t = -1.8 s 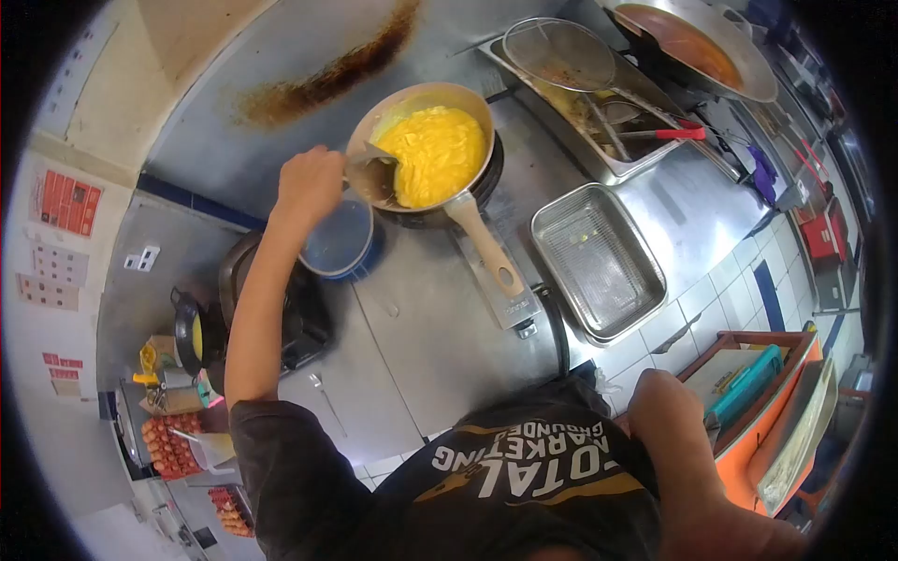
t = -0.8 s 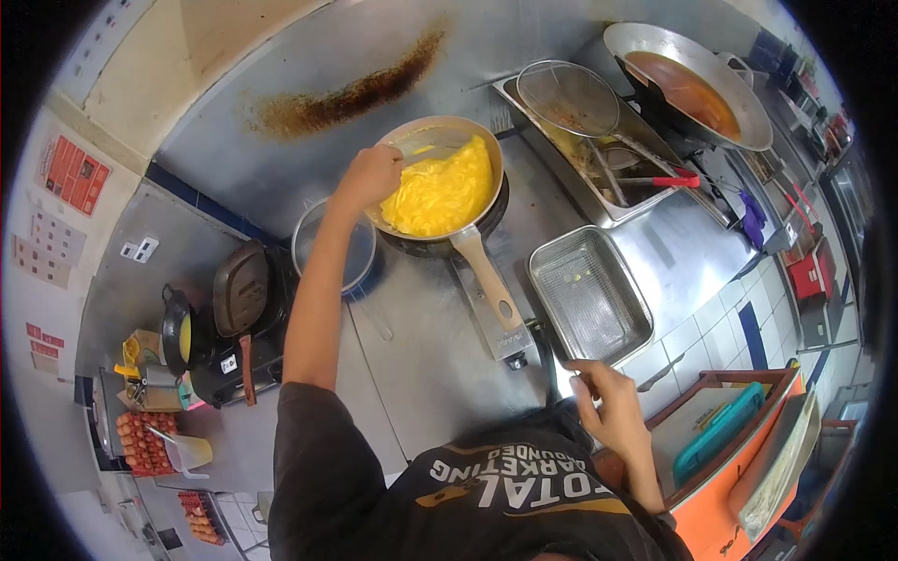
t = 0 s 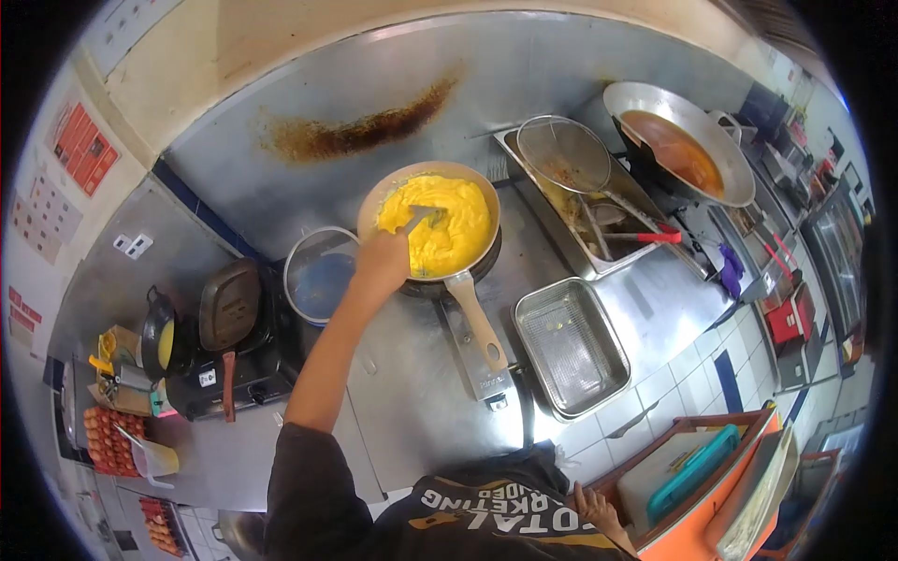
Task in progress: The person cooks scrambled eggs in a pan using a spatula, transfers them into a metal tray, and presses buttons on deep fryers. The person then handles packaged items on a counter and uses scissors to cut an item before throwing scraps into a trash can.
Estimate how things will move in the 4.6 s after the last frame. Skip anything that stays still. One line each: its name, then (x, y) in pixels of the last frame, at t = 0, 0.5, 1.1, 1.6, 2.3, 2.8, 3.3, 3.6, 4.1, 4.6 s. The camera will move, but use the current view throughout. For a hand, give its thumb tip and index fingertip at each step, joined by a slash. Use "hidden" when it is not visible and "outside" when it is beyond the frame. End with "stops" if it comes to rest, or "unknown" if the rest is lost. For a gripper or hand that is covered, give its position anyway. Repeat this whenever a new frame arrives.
grey slotted spatula: (411, 224) (418, 264) (416, 207) (428, 196) (404, 259) (410, 213) (390, 203) (407, 191) (416, 189) (392, 263)
left hand: (393, 254)/(395, 240) (372, 269)/(383, 263) (382, 222)/(384, 219) (402, 206)/(405, 204) (372, 277)/(377, 268) (375, 229)/(386, 217) (360, 217)/(369, 207) (375, 206)/(385, 192) (391, 197)/(394, 195) (354, 267)/(362, 256)
right hand: (571, 514)/(580, 488) (561, 510)/(566, 485) (540, 507)/(539, 481) stops

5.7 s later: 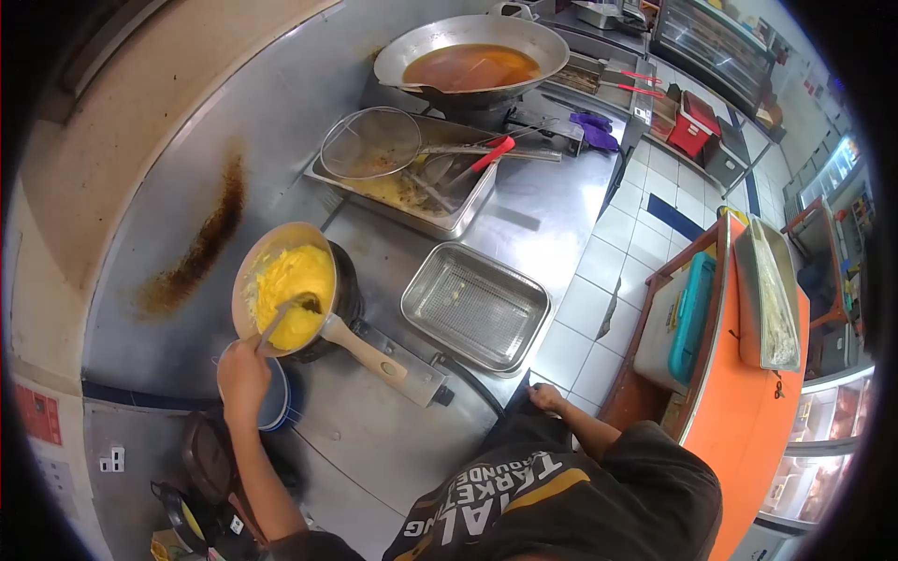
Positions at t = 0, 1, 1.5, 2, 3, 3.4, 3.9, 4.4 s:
grey slotted spatula: (276, 321) (253, 276) (249, 367) (249, 305) (232, 295) (242, 289) (249, 352) (255, 301)
left hand: (259, 355)/(259, 342) (241, 299)/(242, 294) (226, 392)/(229, 380) (240, 338)/(241, 327) (216, 327)/(215, 316) (230, 310)/(232, 306) (230, 378)/(231, 367) (252, 333)/(251, 323)
right hand: (525, 390)/(534, 395) (554, 397)/(553, 400) (551, 399)/(552, 404) (554, 400)/(555, 403) (556, 400)/(555, 404) (550, 394)/(549, 397) (554, 397)/(553, 402) (555, 398)/(558, 401)

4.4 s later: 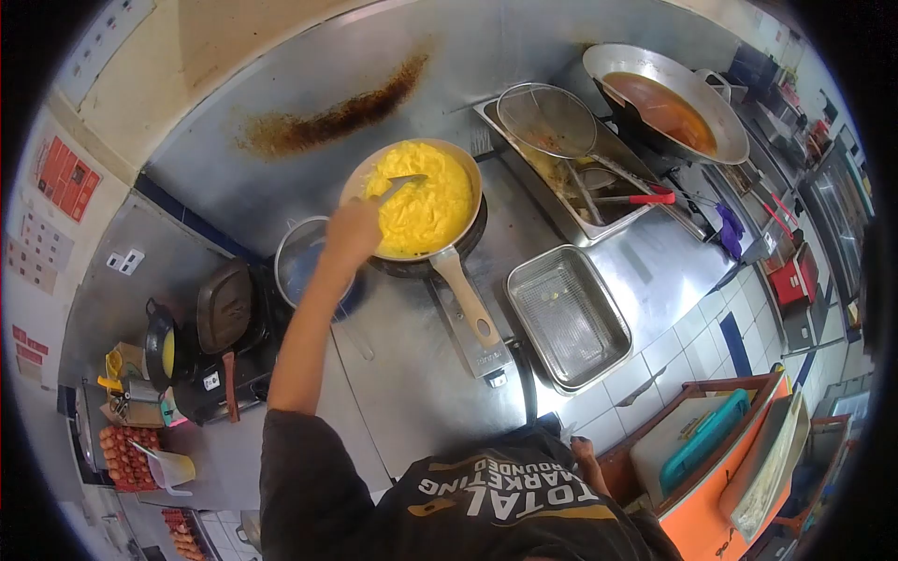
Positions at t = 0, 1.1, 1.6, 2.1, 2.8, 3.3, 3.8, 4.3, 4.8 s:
grey slotted spatula: (390, 192) (394, 219) (392, 178) (388, 248) (361, 206) (373, 179) (354, 179) (398, 208) (397, 209)
left hand: (369, 220)/(372, 210) (358, 236)/(363, 235) (374, 209)/(377, 201) (356, 268)/(361, 259) (324, 218)/(333, 210) (346, 199)/(352, 193) (333, 184)/(328, 189) (363, 224)/(364, 216) (374, 232)/(374, 233)

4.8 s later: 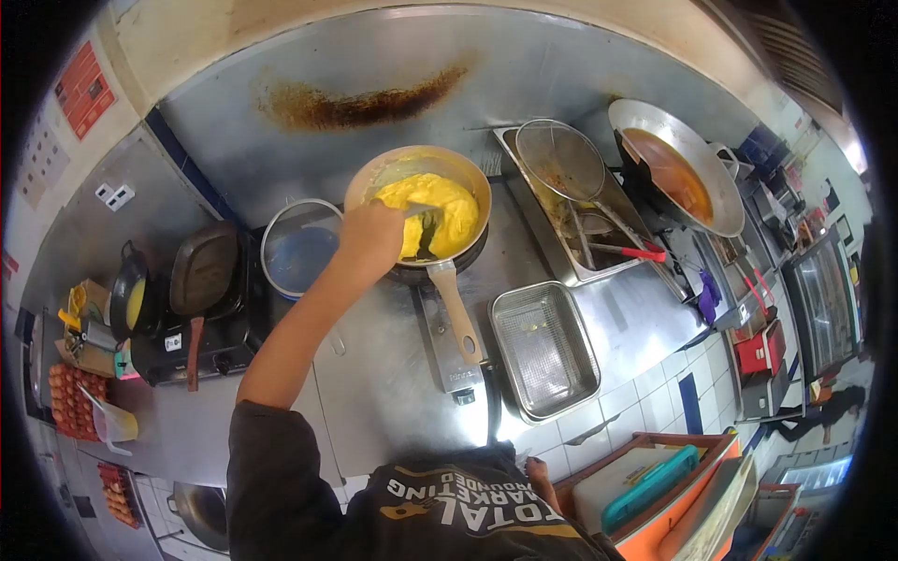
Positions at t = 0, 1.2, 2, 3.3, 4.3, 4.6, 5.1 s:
grey slotted spatula: (413, 212) (389, 223) (392, 204) (425, 181) (407, 205) (438, 207) (374, 164)
left hand: (385, 229)/(383, 230) (354, 242)/(358, 234) (340, 201)/(355, 191) (392, 178)/(397, 176) (368, 222)/(372, 223) (402, 213)/(399, 215) (348, 172)/(349, 171)

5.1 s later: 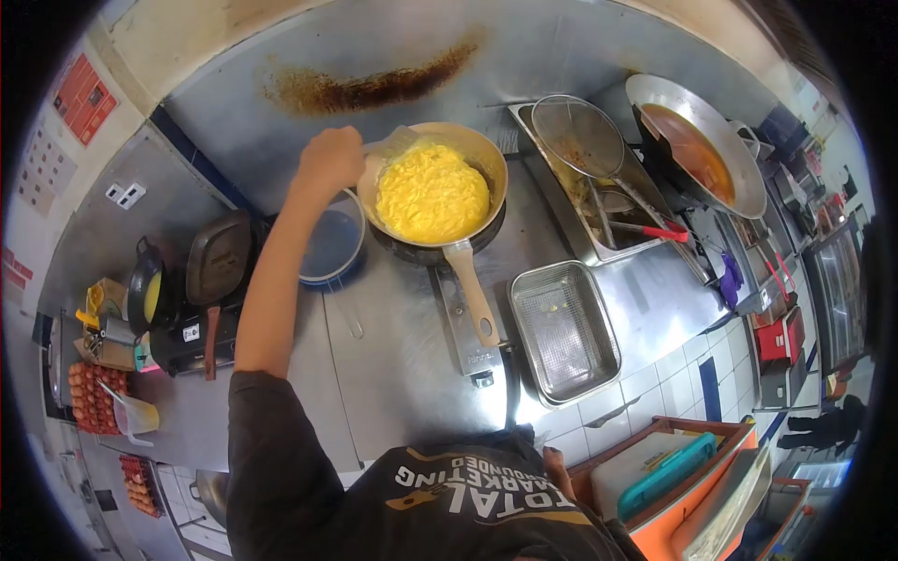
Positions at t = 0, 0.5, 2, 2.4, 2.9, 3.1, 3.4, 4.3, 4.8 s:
grey slotted spatula: (383, 144) (427, 199) (438, 198) (419, 180) (452, 198) (428, 163) (395, 194) (391, 181) (391, 173)
left hand: (357, 154)/(358, 153) (386, 211)/(397, 205) (415, 225)/(415, 219) (389, 193)/(391, 185) (415, 204)/(413, 206) (397, 172)/(397, 175) (348, 199)/(357, 192) (349, 192)/(358, 180) (356, 185)/(368, 175)

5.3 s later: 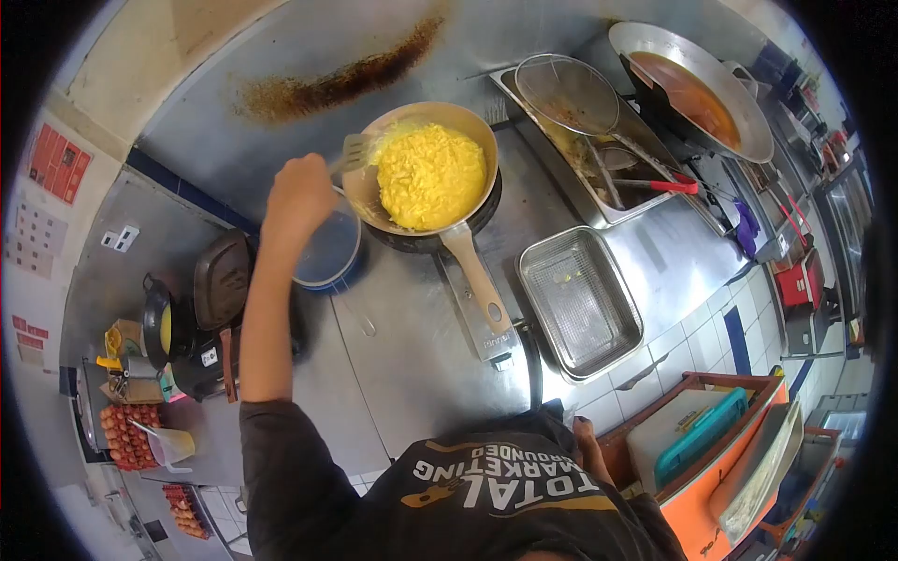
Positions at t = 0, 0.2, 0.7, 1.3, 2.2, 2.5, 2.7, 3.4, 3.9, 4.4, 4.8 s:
grey slotted spatula: (345, 161) (381, 137) (381, 192) (386, 167) (383, 230) (411, 177) (410, 162) (415, 159) (418, 145) (373, 231) (408, 161)
left hand: (325, 176)/(319, 176) (364, 154)/(357, 153) (346, 213)/(348, 206) (352, 189)/(357, 184) (334, 237)/(345, 228) (384, 209)/(387, 203) (384, 188)/(386, 185) (379, 180)/(380, 180) (386, 160)/(391, 153) (327, 254)/(337, 236) (384, 195)/(389, 183)

